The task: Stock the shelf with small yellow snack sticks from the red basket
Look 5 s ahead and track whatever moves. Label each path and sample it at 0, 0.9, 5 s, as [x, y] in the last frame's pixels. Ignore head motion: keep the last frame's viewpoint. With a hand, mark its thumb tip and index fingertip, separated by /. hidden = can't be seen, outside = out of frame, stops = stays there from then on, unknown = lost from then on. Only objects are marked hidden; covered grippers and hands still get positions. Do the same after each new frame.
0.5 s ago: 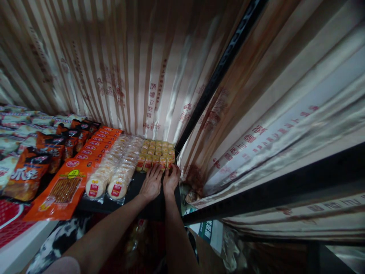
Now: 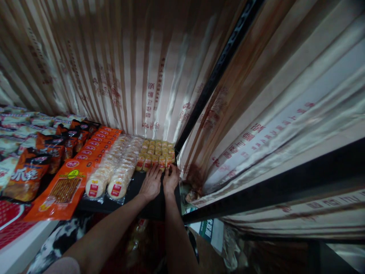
left hand: [159, 181]/[163, 170] [161, 186]/[164, 181] unknown
right hand: [169, 169]/[169, 165] [167, 180]/[165, 174] [114, 264]/[106, 266]

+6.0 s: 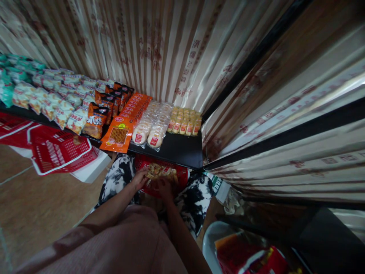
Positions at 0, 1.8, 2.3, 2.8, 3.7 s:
small yellow snack stick packet: [153, 174] [158, 176] [160, 176] [167, 175] [181, 154]
left hand: [149, 174]/[150, 168] [157, 174]/[157, 170] [157, 177]/[158, 170] [165, 182]/[166, 176] [176, 162]/[177, 159]
right hand: [158, 180]/[156, 181] [165, 175]/[160, 180] [171, 174]/[166, 177] [173, 170]/[172, 167] [179, 159]/[183, 154]

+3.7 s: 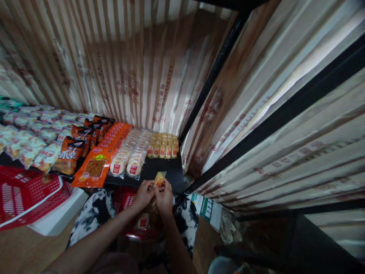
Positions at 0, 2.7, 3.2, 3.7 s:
small yellow snack stick packet: [160, 180] [151, 155] stops
right hand: [157, 186]/[162, 178] [149, 168]/[146, 160] unknown

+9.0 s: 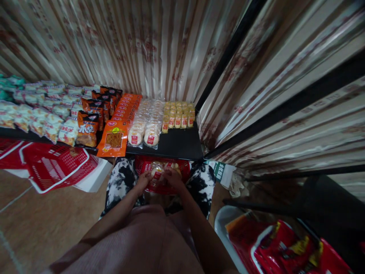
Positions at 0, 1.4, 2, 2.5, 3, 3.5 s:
clear packet of round rice crackers: [157, 174] [150, 161] [143, 152] [135, 142] [134, 140] [134, 139]
left hand: [156, 176]/[155, 175] [145, 164]/[145, 162] [138, 162]/[136, 154] [137, 157]/[136, 148] [137, 155]/[136, 144] [138, 155]/[137, 144]
right hand: [164, 173]/[162, 171] [154, 166]/[154, 165] [147, 156]/[147, 155] [140, 148]/[141, 146] [138, 145]/[138, 140] [144, 146]/[143, 137]

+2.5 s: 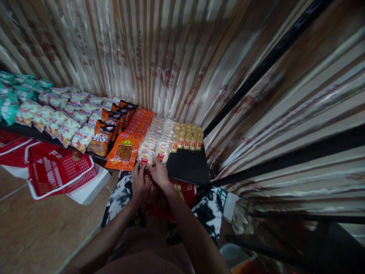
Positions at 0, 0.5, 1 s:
right hand: [149, 165]/[150, 163] [148, 161]/[148, 156] [154, 163]/[154, 154]

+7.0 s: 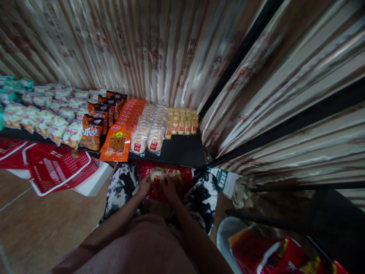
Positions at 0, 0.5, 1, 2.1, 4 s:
clear packet of round rice crackers: [157, 177] [156, 174] [157, 157] [155, 147] [153, 148]
right hand: [162, 181]/[161, 180] [161, 178]/[160, 173] [161, 160]/[160, 156] [155, 151]/[161, 142] unknown

